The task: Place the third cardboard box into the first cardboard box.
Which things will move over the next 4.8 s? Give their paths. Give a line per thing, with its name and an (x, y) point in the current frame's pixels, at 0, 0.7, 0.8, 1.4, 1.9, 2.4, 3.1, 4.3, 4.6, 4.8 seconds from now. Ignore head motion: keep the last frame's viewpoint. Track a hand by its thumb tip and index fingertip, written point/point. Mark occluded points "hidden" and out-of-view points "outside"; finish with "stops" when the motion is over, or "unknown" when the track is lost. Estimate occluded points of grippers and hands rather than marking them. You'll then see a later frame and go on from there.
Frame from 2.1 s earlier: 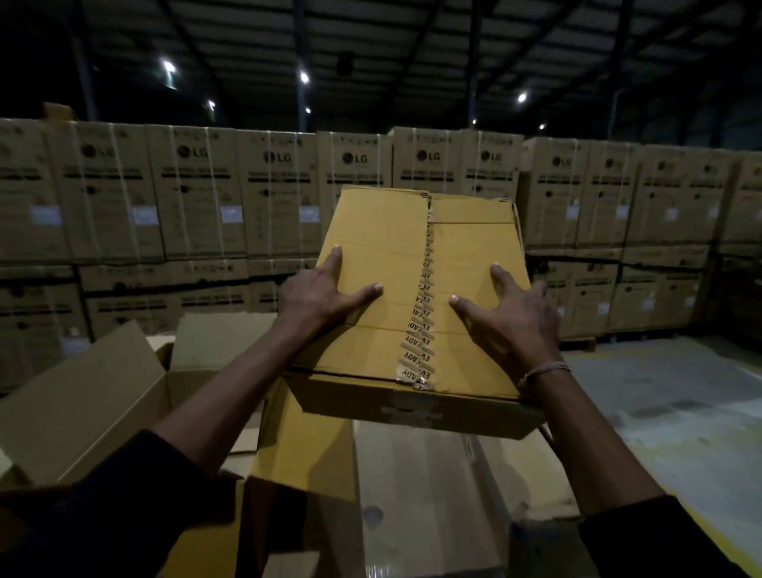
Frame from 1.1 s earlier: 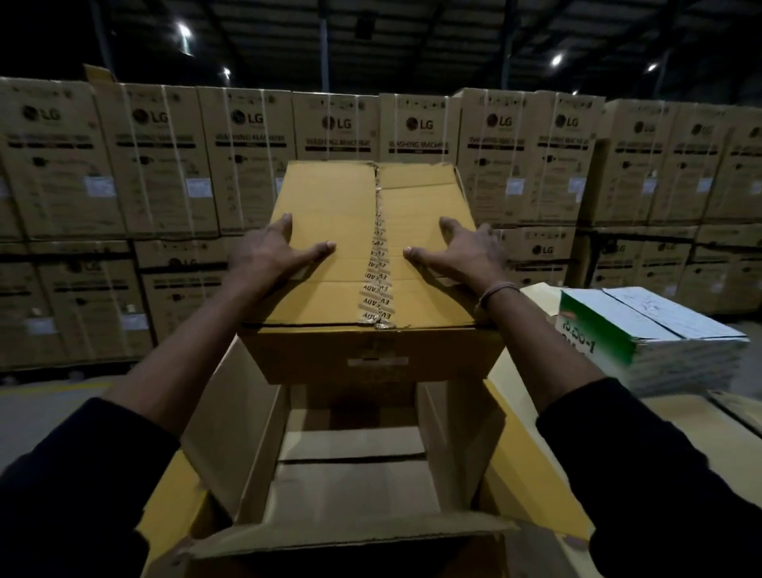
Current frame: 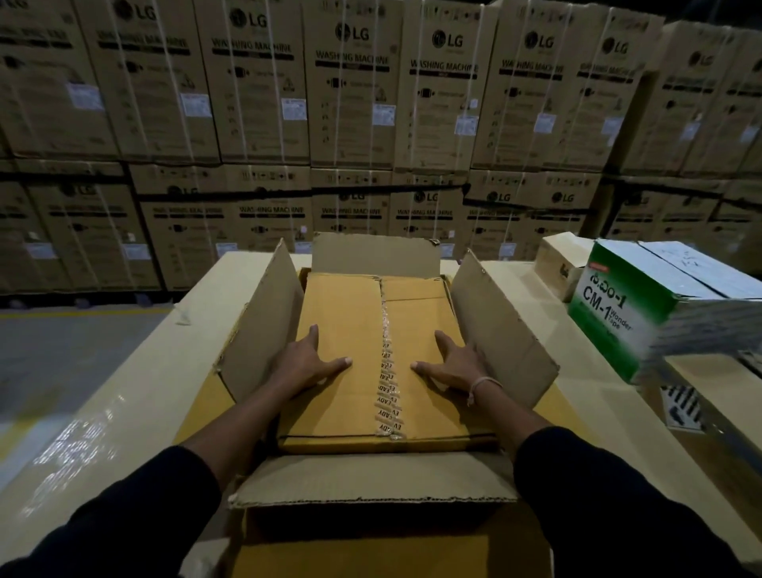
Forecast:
yellow cardboard box with printed tape: (383, 358) (384, 375) (385, 375) (378, 376) (363, 375) (379, 373) (381, 389) (377, 380) (379, 375) (375, 391)
left hand: (351, 361)/(314, 325) (368, 391)/(349, 368) (387, 394)/(386, 363) (369, 326)/(350, 323) (266, 335)/(277, 323) (268, 338)/(285, 314) (340, 366)/(343, 313) (318, 291)/(330, 273) (314, 302)/(324, 275) (306, 329)/(320, 293)
right hand: (412, 366)/(439, 333) (411, 394)/(428, 369) (415, 384)/(430, 351) (375, 380)/(387, 347) (378, 397)/(381, 370) (488, 335)/(489, 314) (447, 328)/(453, 316) (420, 336)/(424, 363) (451, 372)/(445, 368) (478, 456)/(449, 403)

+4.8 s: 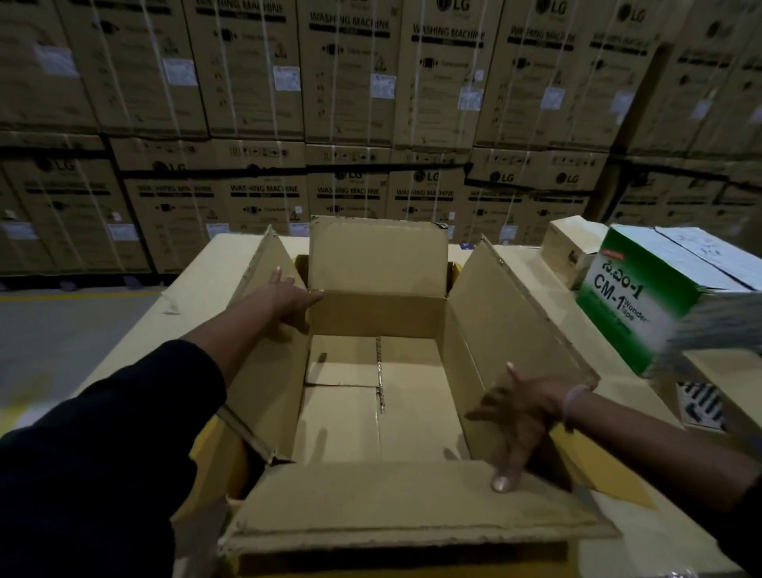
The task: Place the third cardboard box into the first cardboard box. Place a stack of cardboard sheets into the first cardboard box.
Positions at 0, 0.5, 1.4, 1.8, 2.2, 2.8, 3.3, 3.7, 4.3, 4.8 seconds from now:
yellow cardboard box with printed tape: (379, 387) (376, 388) (378, 386) (393, 375) stops
tan cardboard box with torn flaps: (726, 391) (726, 391) (726, 391) (726, 391) (726, 391) (726, 391) (726, 391) outside outside outside
left hand: (306, 324)/(320, 285) (291, 379)/(291, 331) (343, 356)/(341, 301) (393, 338)/(381, 276) (519, 319)/(487, 260) outside outside outside/(741, 375) outside/(740, 388) outside/(749, 412)
right hand: (500, 472)/(464, 408) (481, 412)/(489, 351) (448, 372)/(462, 318) (453, 328)/(485, 283) (564, 306)/(605, 262) outside outside outside outside outside

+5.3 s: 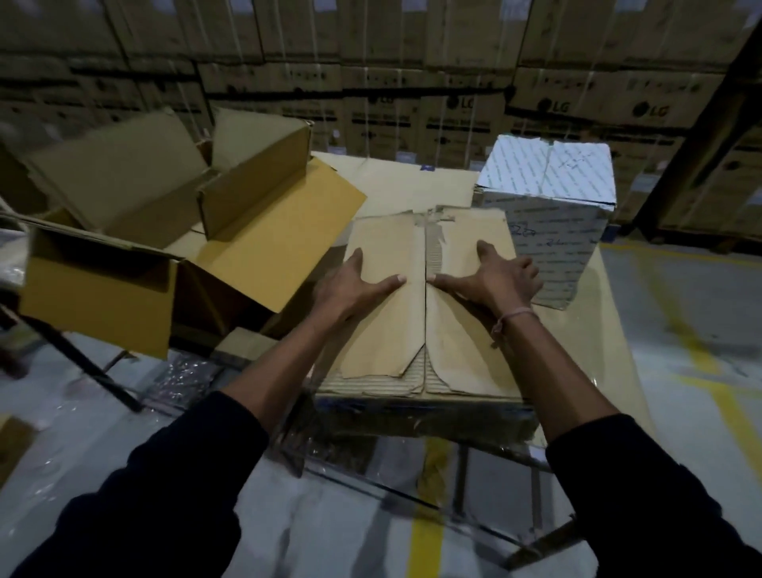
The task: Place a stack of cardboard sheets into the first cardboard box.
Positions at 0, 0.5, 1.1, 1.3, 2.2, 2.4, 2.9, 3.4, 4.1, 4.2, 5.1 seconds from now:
tan cardboard box with torn flaps: (425, 312) (356, 124) outside outside (89, 25) (115, 79) (181, 182) (200, 219) (196, 212) (198, 211) (186, 211)
left hand: (406, 273)/(360, 254) (340, 62)/(289, 22) outside outside outside (114, 39)/(120, 36) (180, 146)/(180, 145) (196, 198)/(191, 181) (198, 196)/(206, 181) (201, 202)/(215, 186) (147, 177)/(159, 166)
right hand: (429, 275)/(482, 250) (374, 60)/(466, 34) outside outside outside (135, 46)/(185, 34) (179, 142)/(240, 154) (197, 196)/(247, 194) (198, 183)/(224, 186) (210, 174)/(222, 170) (224, 208)/(240, 220)

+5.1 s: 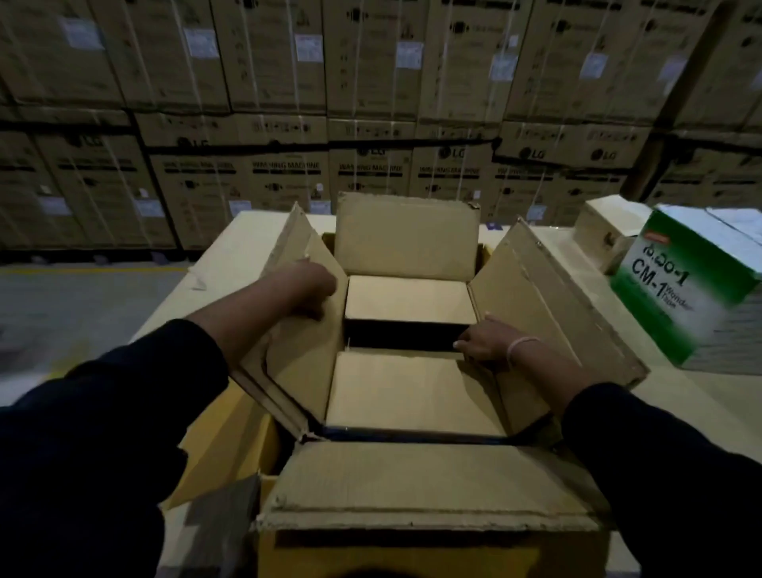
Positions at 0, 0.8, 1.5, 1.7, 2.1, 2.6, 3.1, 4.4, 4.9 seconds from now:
tan cardboard box with torn flaps: (405, 355) (410, 363) (414, 346) (413, 346) (411, 351) (407, 356) (407, 357) (418, 342) (418, 342)
left hand: (330, 313)/(328, 291) (372, 329)/(366, 273) (372, 237)/(383, 202) (380, 268)/(392, 235) (373, 280)/(384, 250) (343, 332)/(342, 292) (358, 320)/(361, 280) (412, 295)/(390, 252) (568, 252)/(531, 204)
right hand: (457, 340)/(467, 349) (486, 447)/(470, 382) (497, 440)/(471, 373) (501, 441)/(472, 374) (486, 402)/(468, 355) (484, 352)/(488, 300) (458, 337)/(470, 292) (449, 270)/(481, 245) (647, 231)/(670, 204)

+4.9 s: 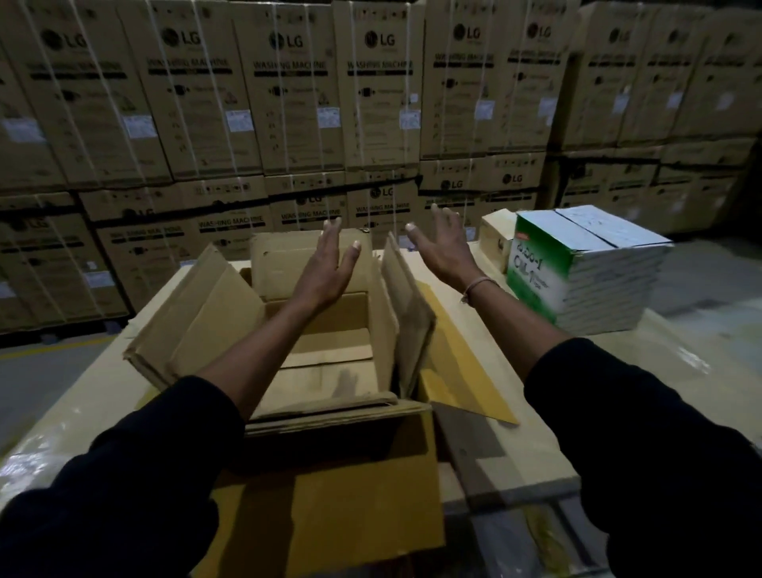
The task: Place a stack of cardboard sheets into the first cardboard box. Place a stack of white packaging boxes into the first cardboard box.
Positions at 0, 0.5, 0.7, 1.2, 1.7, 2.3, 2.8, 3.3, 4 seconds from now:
white and green CM-1 tape box: (583, 267) (583, 267) (583, 267) (572, 273) (549, 282) (538, 281) (546, 263) (544, 180) (472, 55)
left hand: (358, 245)/(338, 218) (565, 256)/(538, 232) (582, 253)/(561, 235) (589, 225)/(571, 217) (574, 227)/(549, 225) (576, 230)/(552, 224) (603, 238)/(573, 220) (645, 181)/(586, 141) (549, 85)/outside
right hand: (410, 224)/(436, 206) (616, 247)/(631, 235) (652, 250)/(665, 239) (653, 220)/(660, 218) (619, 226)/(620, 220) (621, 228)/(619, 217) (650, 231)/(651, 207) (683, 171)/(701, 127) (599, 71)/outside

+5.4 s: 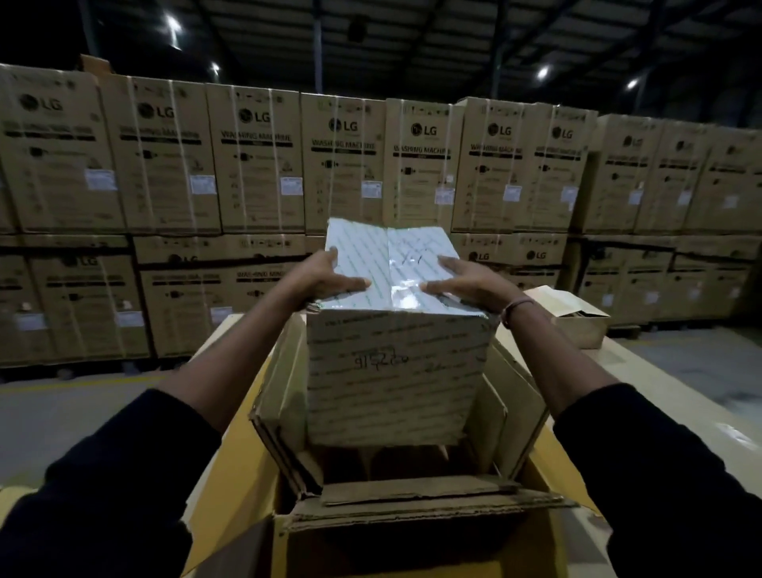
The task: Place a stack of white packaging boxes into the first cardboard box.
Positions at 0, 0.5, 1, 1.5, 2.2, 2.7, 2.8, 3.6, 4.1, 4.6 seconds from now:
white and green CM-1 tape box: (395, 328) (394, 371) (391, 382) (399, 389) (407, 389) (402, 393) (401, 393) (402, 393) (398, 393) (392, 392)
left hand: (363, 287)/(341, 258) (367, 330)/(329, 309) (367, 354)/(334, 332) (378, 377)/(343, 338) (378, 367)/(345, 339) (381, 371)/(364, 339) (390, 370)/(394, 346) (431, 311)/(398, 329) (351, 362)/(345, 353) (340, 355)/(336, 336)
right hand: (425, 285)/(441, 259) (411, 324)/(427, 300) (409, 353)/(427, 330) (395, 378)/(439, 341) (481, 296)/(481, 291) (455, 382)/(455, 360) (454, 381)/(454, 361) (460, 383)/(457, 365) (458, 381)/(457, 369) (407, 382)/(419, 411)

